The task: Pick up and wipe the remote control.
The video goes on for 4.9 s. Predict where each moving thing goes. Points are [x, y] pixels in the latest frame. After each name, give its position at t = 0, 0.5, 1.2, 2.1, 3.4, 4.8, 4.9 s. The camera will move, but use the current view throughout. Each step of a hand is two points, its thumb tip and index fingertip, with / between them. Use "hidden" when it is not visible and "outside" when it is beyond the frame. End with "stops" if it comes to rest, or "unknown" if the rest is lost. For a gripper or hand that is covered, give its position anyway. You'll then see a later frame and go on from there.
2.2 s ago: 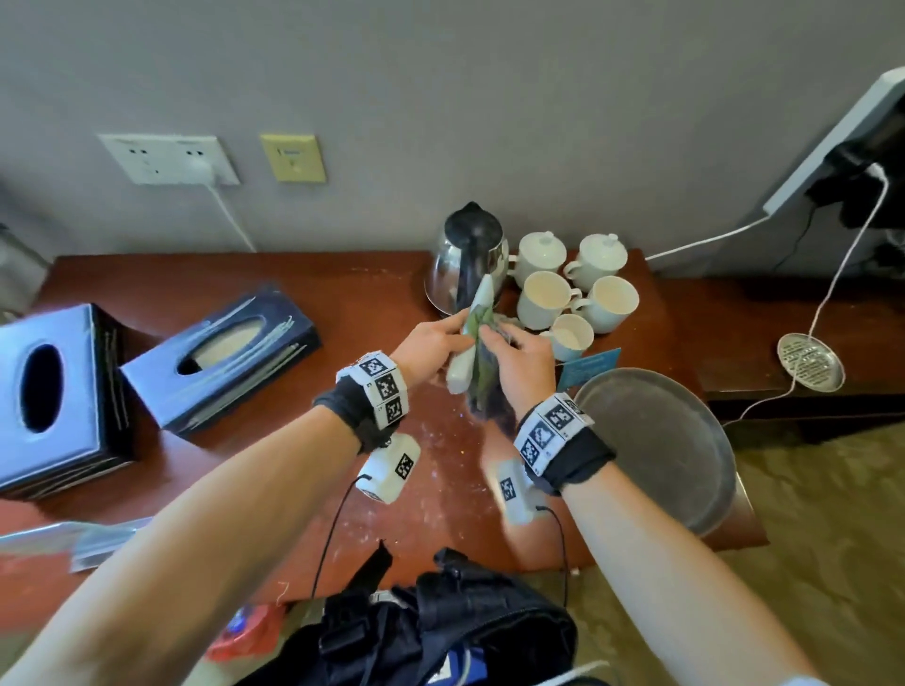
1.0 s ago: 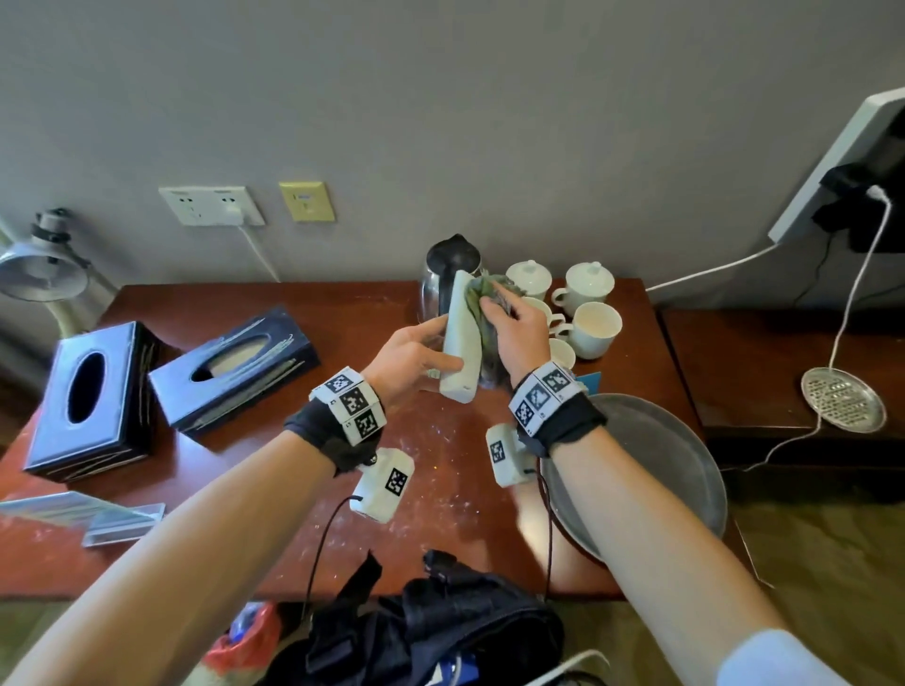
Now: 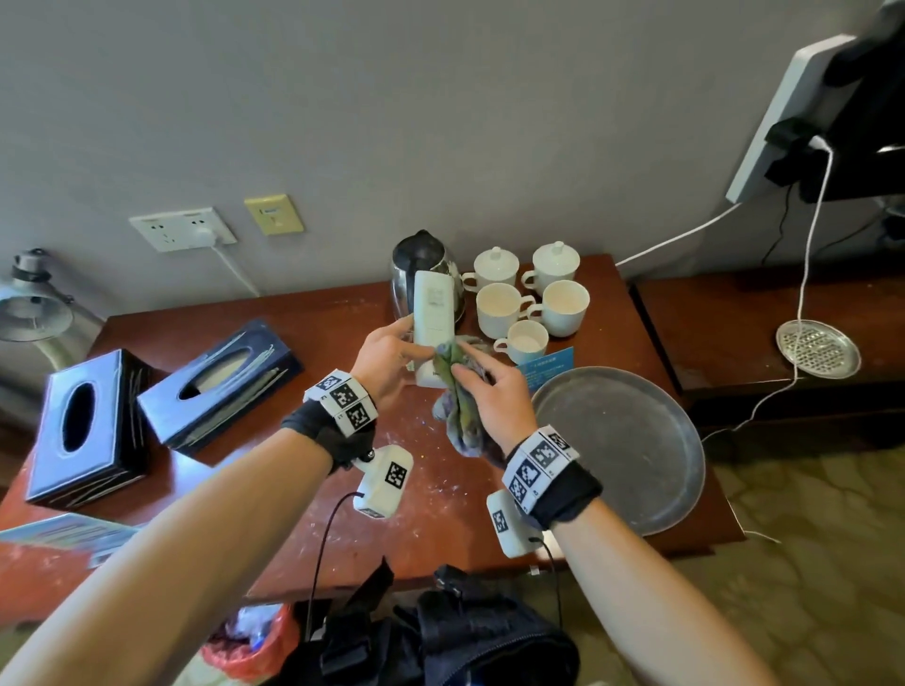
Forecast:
white remote control with screen: [434, 327] [406, 329] [354, 339] [355, 323] [384, 350] [422, 400] [427, 399]
multicolored cleaning cloth: [461, 399] [425, 376] [372, 334] [381, 359] [400, 331] [496, 422] [495, 420]
left hand: [431, 361]/[437, 318] [395, 362]/[392, 315] [358, 362]/[334, 329] [343, 343]/[354, 309] [382, 370]/[387, 339] [406, 408]/[420, 375] [410, 408]/[426, 377]
right hand: [456, 364]/[454, 341] [422, 340]/[425, 317] [357, 308]/[360, 284] [367, 329]/[369, 314] [391, 298]/[384, 288] [488, 389]/[490, 384] [486, 387]/[490, 383]

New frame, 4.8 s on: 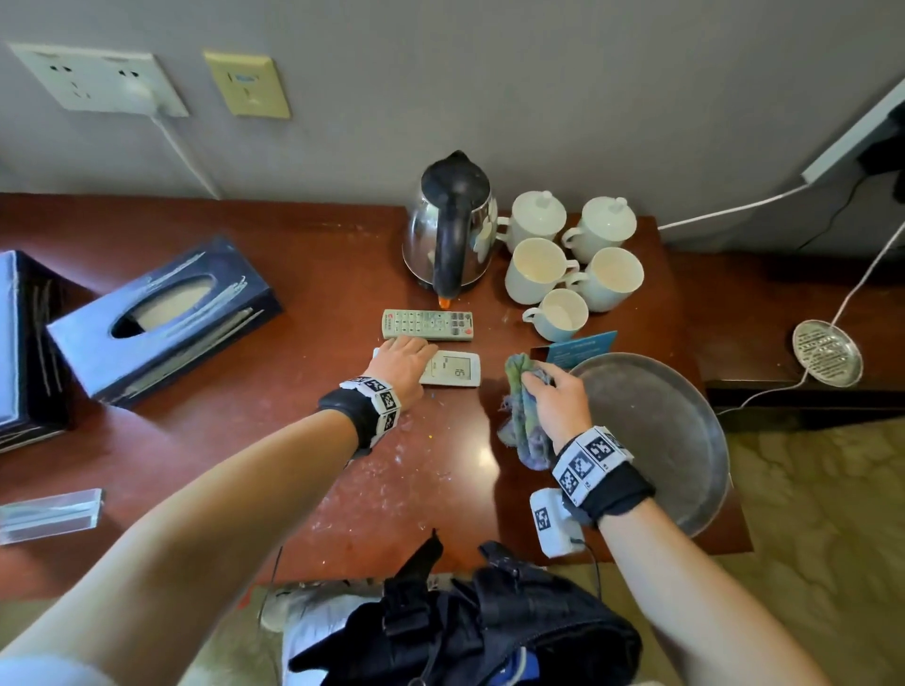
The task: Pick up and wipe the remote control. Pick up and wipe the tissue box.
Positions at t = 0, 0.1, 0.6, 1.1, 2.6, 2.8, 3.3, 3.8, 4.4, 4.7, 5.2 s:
white remote control with screen: [431, 368] [436, 367] [438, 363] [474, 355] stops
multicolored cleaning cloth: [525, 412] [524, 410] [503, 404] [313, 384] [386, 377] [397, 384] [386, 383] [365, 384] [388, 470] [403, 438] [385, 433]
flat dark blue tissue box: [165, 318] [165, 318] [165, 318] [165, 318] [223, 353] [266, 382] [303, 431] [297, 435] [310, 472] [315, 470] [318, 469]
left hand: [416, 379]/[435, 340] [421, 380]/[440, 342] [405, 382]/[418, 339] [217, 401]/[178, 362] [260, 373]/[257, 345] [299, 405]/[298, 381] [304, 506]/[275, 401] [259, 534]/[244, 427] [266, 562]/[268, 449] [276, 566]/[275, 453] [285, 571]/[279, 454]
right hand: [522, 373]/[520, 364] [521, 372]/[520, 364] [504, 364]/[497, 355] [295, 344]/[284, 341] [379, 337]/[414, 318] [384, 351]/[399, 334] [377, 368]/[386, 346] [354, 393]/[374, 362] [323, 488]/[337, 460] [369, 452]/[386, 422] [361, 453]/[380, 419]

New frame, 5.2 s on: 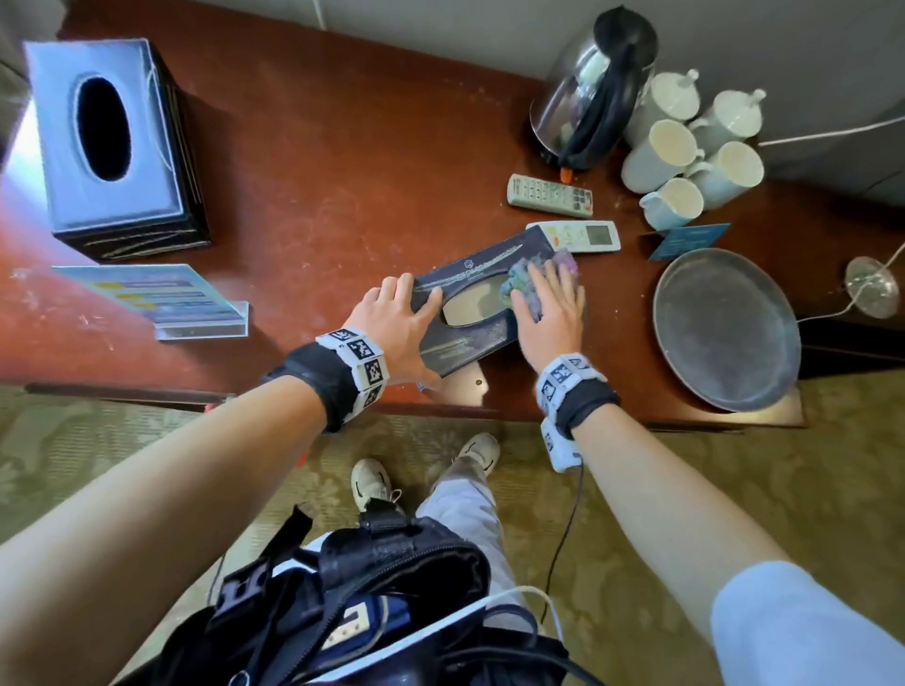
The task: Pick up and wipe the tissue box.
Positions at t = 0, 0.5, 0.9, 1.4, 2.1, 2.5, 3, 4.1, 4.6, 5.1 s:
multicolored cleaning cloth: [534, 279] [556, 272] [509, 315] [472, 337] [543, 300] [529, 231] [530, 249] [435, 253] [470, 247] [543, 299]
left hand: [445, 385]/[435, 285] [446, 383]/[437, 286] [440, 384]/[423, 283] [425, 386]/[400, 287] [426, 376]/[399, 274] [406, 358]/[376, 254] [409, 362]/[374, 259] [409, 357]/[357, 251] [407, 359]/[374, 249] [409, 361]/[373, 250]
right hand: [513, 294]/[526, 268] [554, 279]/[567, 255] [482, 337]/[487, 305] [428, 372]/[419, 345] [561, 264]/[568, 238] [518, 251]/[519, 226] [537, 264]/[533, 235] [390, 284]/[371, 258] [437, 264]/[419, 245] [546, 289]/[541, 261]

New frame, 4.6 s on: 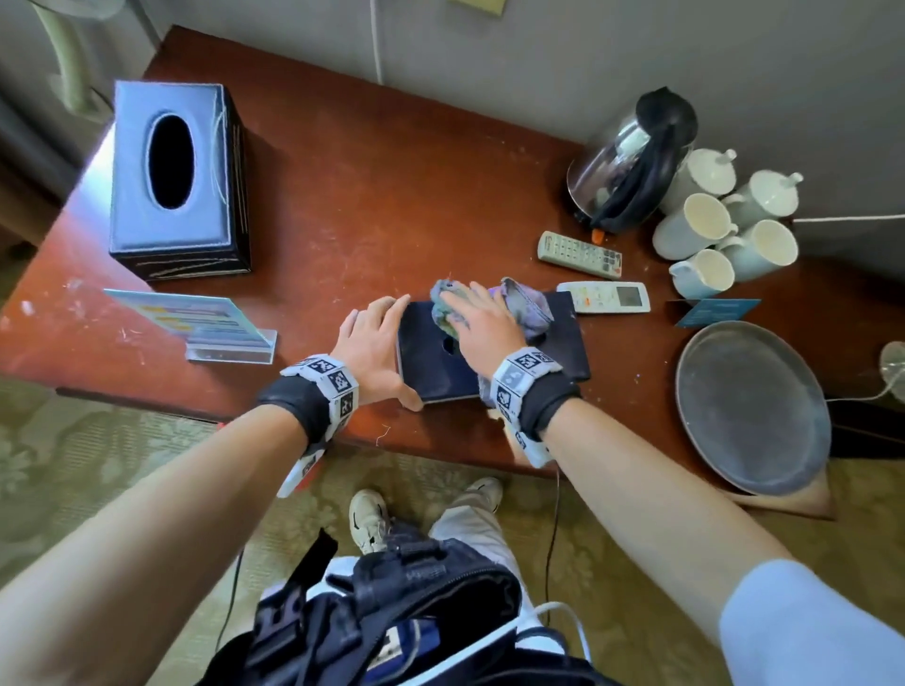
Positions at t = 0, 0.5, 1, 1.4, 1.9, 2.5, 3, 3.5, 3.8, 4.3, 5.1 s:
multicolored cleaning cloth: [498, 301] [565, 359] [576, 322] [551, 268] [496, 262] [649, 202] [554, 253] [562, 249] [548, 275] [479, 274] [477, 273]
flat dark blue tissue box: [491, 344] [489, 346] [489, 336] [476, 297] [485, 301] [488, 300] [475, 301] [478, 299] [482, 300] [490, 298] [490, 301]
left hand: [424, 406]/[404, 294] [425, 408]/[403, 295] [433, 349]/[412, 294] [419, 331]/[402, 259] [425, 330]/[402, 274] [421, 328]/[402, 275] [429, 331]/[407, 275] [424, 331]/[402, 274] [426, 333]/[401, 271] [420, 334]/[404, 268] [412, 338]/[404, 281]
right hand: [463, 315]/[448, 293] [569, 350]/[566, 321] [586, 291]/[585, 264] [567, 234]/[565, 211] [496, 258]/[509, 254] [710, 136]/[713, 160] [519, 264]/[519, 249] [560, 264]/[556, 247] [484, 293]/[487, 251] [443, 300]/[444, 272] [428, 291]/[420, 267]

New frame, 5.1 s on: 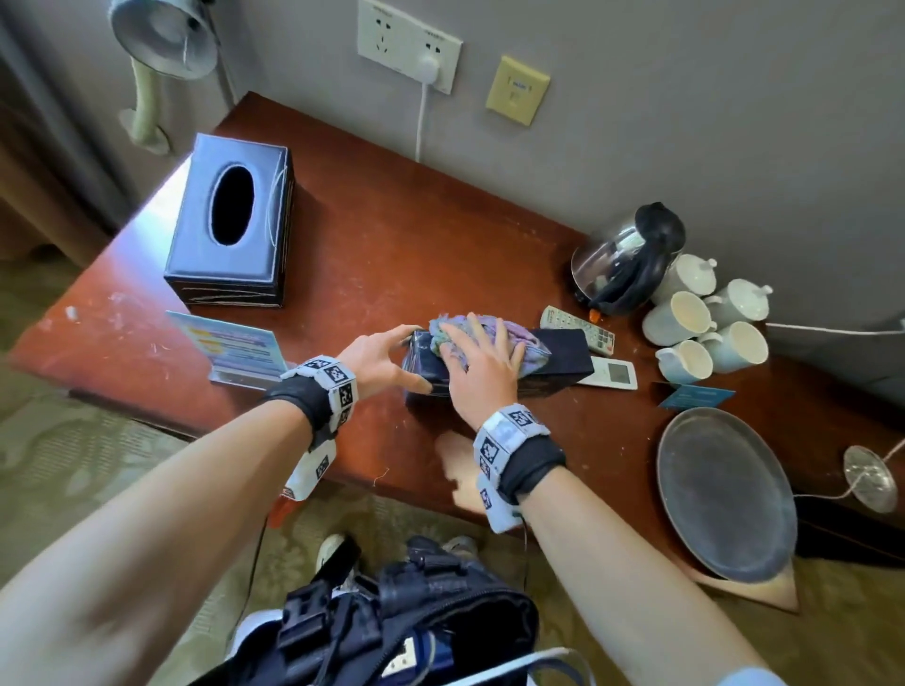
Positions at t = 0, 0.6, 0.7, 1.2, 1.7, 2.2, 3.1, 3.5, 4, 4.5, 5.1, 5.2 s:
multicolored cleaning cloth: [489, 337] [465, 337] [485, 333] [494, 339] [539, 350] [563, 345] [528, 340] [494, 371] [492, 379] [444, 367] [431, 353] [440, 345]
flat dark blue tissue box: [498, 362] [500, 361] [499, 360] [491, 361] [486, 371] [477, 386] [467, 378] [481, 382] stops
left hand: [424, 386]/[422, 335] [434, 385]/[424, 335] [431, 382]/[420, 326] [431, 384]/[417, 326] [434, 401]/[422, 355] [417, 367]/[403, 342] [425, 421]/[394, 329] [426, 419]/[403, 330] [427, 422]/[400, 327] [426, 418]/[394, 334] stops
right hand: [444, 346]/[439, 324] [428, 350]/[421, 328] [466, 345]/[460, 322] [505, 340]/[495, 326] [501, 365]/[493, 344] [588, 331]/[620, 311] [535, 358]/[533, 329] [495, 390]/[488, 357] [496, 399]/[489, 370] [440, 385]/[425, 355] [423, 368]/[407, 334] [447, 359]/[435, 327]

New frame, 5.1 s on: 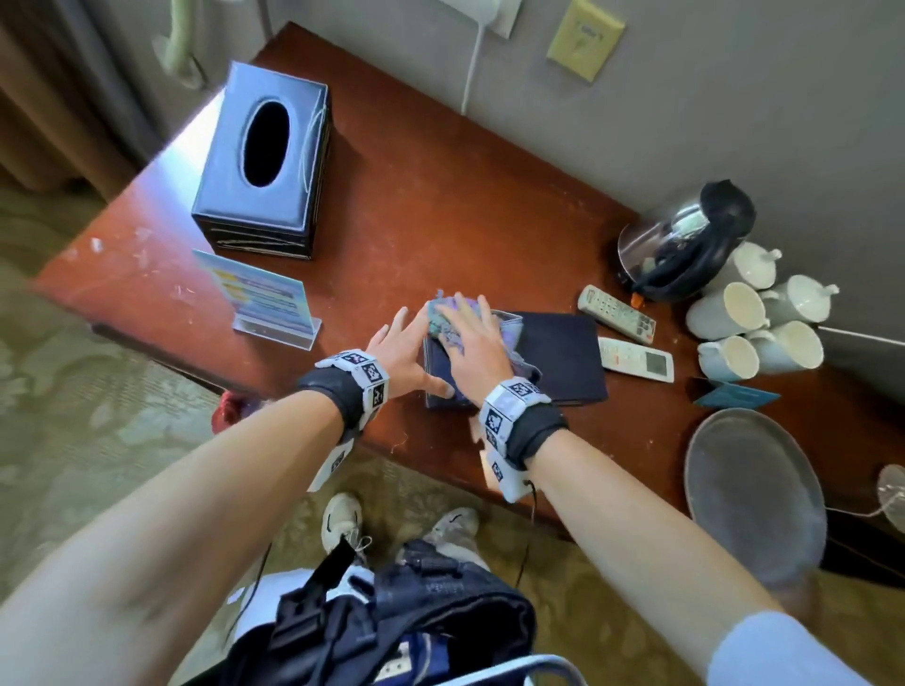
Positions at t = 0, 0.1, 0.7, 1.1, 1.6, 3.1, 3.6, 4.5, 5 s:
multicolored cleaning cloth: [464, 322] [473, 315] [569, 327] [472, 355] [487, 371] [506, 372] [599, 302] [531, 309] [575, 321]
flat dark blue tissue box: [515, 358] [515, 358] [507, 357] [520, 359] [517, 361] [525, 356] [514, 317] [533, 335] [531, 350]
left hand: [456, 391]/[429, 300] [454, 391]/[426, 300] [451, 396]/[432, 298] [445, 407]/[432, 302] [446, 407]/[430, 302] [455, 403]/[433, 302] [459, 292]/[451, 262] [453, 359]/[462, 298] [456, 378]/[460, 318]
right hand: [454, 338]/[440, 300] [480, 331]/[469, 296] [569, 341]/[567, 307] [461, 386]/[448, 362] [472, 402]/[462, 382] [529, 362]/[530, 338] [632, 273]/[637, 252] [504, 328]/[497, 306] [533, 333]/[533, 314]

